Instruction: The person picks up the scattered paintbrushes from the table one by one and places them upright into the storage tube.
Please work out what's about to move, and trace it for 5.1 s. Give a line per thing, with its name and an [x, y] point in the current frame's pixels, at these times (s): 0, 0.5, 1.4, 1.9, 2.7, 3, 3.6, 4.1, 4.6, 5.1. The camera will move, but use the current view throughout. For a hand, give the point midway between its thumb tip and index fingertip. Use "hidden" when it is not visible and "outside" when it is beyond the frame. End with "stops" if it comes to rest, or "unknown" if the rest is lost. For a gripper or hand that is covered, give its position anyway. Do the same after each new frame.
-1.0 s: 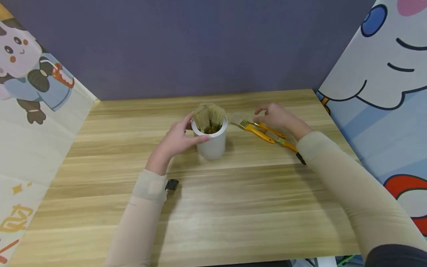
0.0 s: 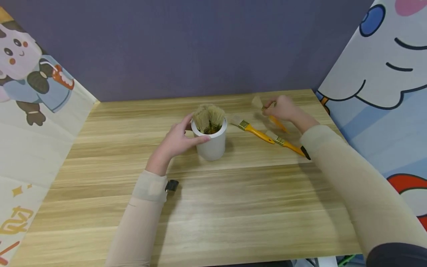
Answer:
yellow-handled paintbrush: [270, 115] [264, 69] [212, 116] [210, 120] hidden hidden hidden hidden hidden hidden
right hand: [267, 110] [265, 69] [212, 117] [211, 124] [208, 117] [209, 116] [244, 101] [277, 120] [280, 135] [279, 140]

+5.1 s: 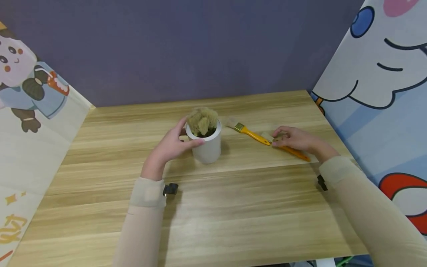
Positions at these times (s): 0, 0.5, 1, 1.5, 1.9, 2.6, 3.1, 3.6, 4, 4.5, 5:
yellow-handled paintbrush: [287, 148] [288, 149] [286, 149] [286, 141] [237, 93] [209, 123] [209, 124] [198, 120] hidden hidden hidden
right hand: [275, 141] [274, 143] [274, 143] [275, 132] [250, 90] [225, 123] [217, 125] [210, 122] [205, 124] [200, 116] [202, 124]

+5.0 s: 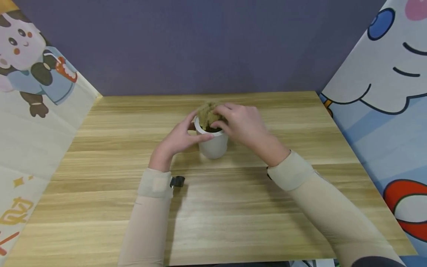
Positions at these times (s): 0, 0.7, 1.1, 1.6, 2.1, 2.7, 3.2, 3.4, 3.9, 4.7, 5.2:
yellow-handled paintbrush: [256, 130] [256, 130] [256, 130] [253, 129] [254, 130] [253, 128] [253, 129] [253, 129] [253, 108] [229, 108] [218, 119]
right hand: [214, 120] [217, 115] [246, 99] [244, 115] [242, 121] [243, 121] [244, 123] [244, 123] [254, 99] [232, 101] [217, 118]

